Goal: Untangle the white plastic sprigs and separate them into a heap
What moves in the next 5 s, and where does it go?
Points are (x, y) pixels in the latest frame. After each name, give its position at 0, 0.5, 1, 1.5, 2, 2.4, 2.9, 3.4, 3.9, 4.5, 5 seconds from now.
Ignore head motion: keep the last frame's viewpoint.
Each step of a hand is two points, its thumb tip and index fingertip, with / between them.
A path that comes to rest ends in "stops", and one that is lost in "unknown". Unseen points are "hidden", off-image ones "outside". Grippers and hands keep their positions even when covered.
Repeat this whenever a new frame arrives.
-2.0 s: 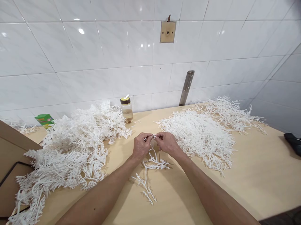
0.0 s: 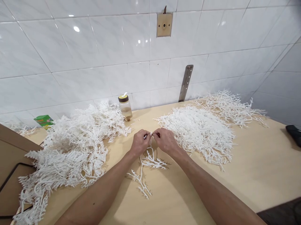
nearly bare white plastic branched stem: (146, 165) (146, 166) (146, 168) (145, 168) (146, 172) (147, 170) stops
left hand: (149, 135)/(151, 137) (148, 136)/(150, 138) (151, 134)/(151, 140) (150, 136)/(149, 141) (152, 141)/(153, 144) (151, 137)/(151, 140) stops
right hand: (155, 134)/(154, 137) (154, 135)/(154, 139) (154, 135)/(153, 138) (155, 134)/(154, 137) (166, 130)/(164, 130) (153, 134)/(154, 138) (157, 134)/(155, 136) (157, 135)/(155, 137) (164, 130)/(163, 130) (155, 135)/(154, 139) (164, 130)/(162, 132)

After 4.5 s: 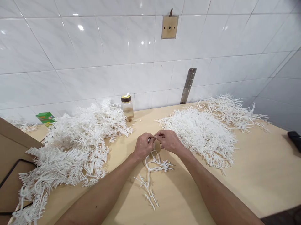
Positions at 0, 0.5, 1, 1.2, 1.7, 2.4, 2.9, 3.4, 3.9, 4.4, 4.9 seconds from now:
nearly bare white plastic branched stem: (151, 170) (150, 170) (152, 159) (152, 165) (153, 166) (154, 169) (153, 168) (153, 167) (154, 166) (155, 168) (155, 166)
left hand: (153, 138)/(155, 140) (155, 138)/(155, 141) (155, 135)/(151, 134) (156, 135)/(152, 136) (154, 136)/(153, 139) stops
right hand: (157, 136)/(155, 140) (166, 132)/(163, 133) (157, 134)/(158, 138) (159, 134)/(159, 137) (159, 134)/(158, 136) (159, 136)/(158, 139) (159, 136)/(157, 138) (161, 135)/(158, 137) (160, 131)/(159, 133) (158, 136)/(157, 139) (170, 129)/(169, 130)

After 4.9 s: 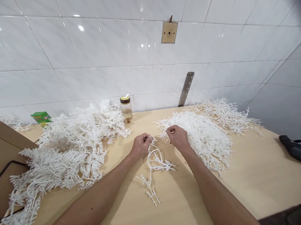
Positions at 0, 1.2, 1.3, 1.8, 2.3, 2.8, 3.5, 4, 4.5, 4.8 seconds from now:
nearly bare white plastic branched stem: (153, 168) (154, 169) (155, 167) (155, 166) (155, 167) (157, 166) (156, 165) (157, 163) (156, 165) (158, 166)
right hand: (169, 131)/(168, 132) (165, 132)/(163, 133) (165, 131)/(164, 131) (155, 138)/(155, 142) (155, 139)/(155, 141) (163, 135)/(163, 136) (155, 138)/(154, 141) (163, 133)/(163, 135) (154, 139)/(154, 142) (160, 137)/(159, 139)

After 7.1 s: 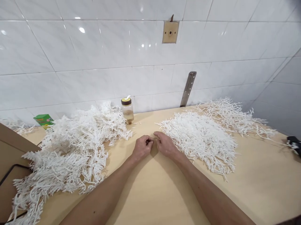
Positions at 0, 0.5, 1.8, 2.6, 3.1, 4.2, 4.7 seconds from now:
tangled clump of white plastic sprigs: hidden hidden (103, 121) (103, 121) (106, 120) (91, 106) (81, 102)
left hand: (152, 143)/(154, 143) (152, 142)/(154, 143) (132, 137)/(135, 133) (153, 144)/(157, 143) (116, 122)/(116, 119) (82, 93)/(81, 96) (92, 104)/(89, 102)
right hand: (159, 139)/(154, 135) (156, 141)/(149, 139) (151, 142)/(146, 139) (149, 148)/(148, 142) (146, 145)/(145, 146) (139, 155)/(134, 155) (139, 155)/(134, 153)

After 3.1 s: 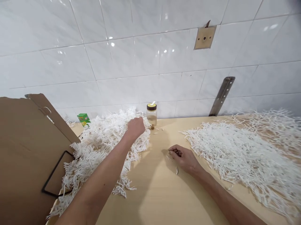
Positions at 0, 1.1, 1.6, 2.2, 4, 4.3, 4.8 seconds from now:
leafy white plastic sprig: hidden hidden hidden hidden (177, 157) (176, 161) (189, 165)
tangled clump of white plastic sprigs: (132, 122) (121, 108) (114, 105) (123, 118) stops
small white plastic sprig cluster: hidden (154, 138) (154, 138) (154, 138) (154, 138) (159, 140) (150, 140)
left hand: (141, 125)/(140, 121) (115, 96)/(113, 99) (122, 106)/(119, 104) (137, 135)/(136, 130) (166, 166)/(179, 159) (155, 139)/(161, 132) (138, 137)/(147, 134)
right hand: (170, 152)/(169, 153) (163, 161)/(158, 160) (163, 162)/(158, 158) (163, 161)/(157, 158) (177, 149)/(173, 151) (172, 149)/(171, 157) (186, 161)/(186, 163)

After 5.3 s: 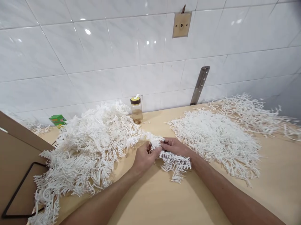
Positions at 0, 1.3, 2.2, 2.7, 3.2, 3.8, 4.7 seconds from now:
leafy white plastic sprig: (169, 157) (167, 156) (166, 156) (166, 154) (165, 156) (167, 148) (164, 143)
left hand: (161, 149)/(158, 149) (156, 144)/(154, 150) (154, 149)/(153, 153) (153, 152)/(154, 152) (154, 152)/(155, 153) (153, 145)/(153, 150) (151, 149)/(151, 148)
right hand: (160, 145)/(158, 149) (160, 143)/(158, 145) (162, 141)/(161, 146) (163, 141)/(162, 146) (163, 143)/(163, 148) (165, 138)/(162, 139) (167, 136)/(167, 138)

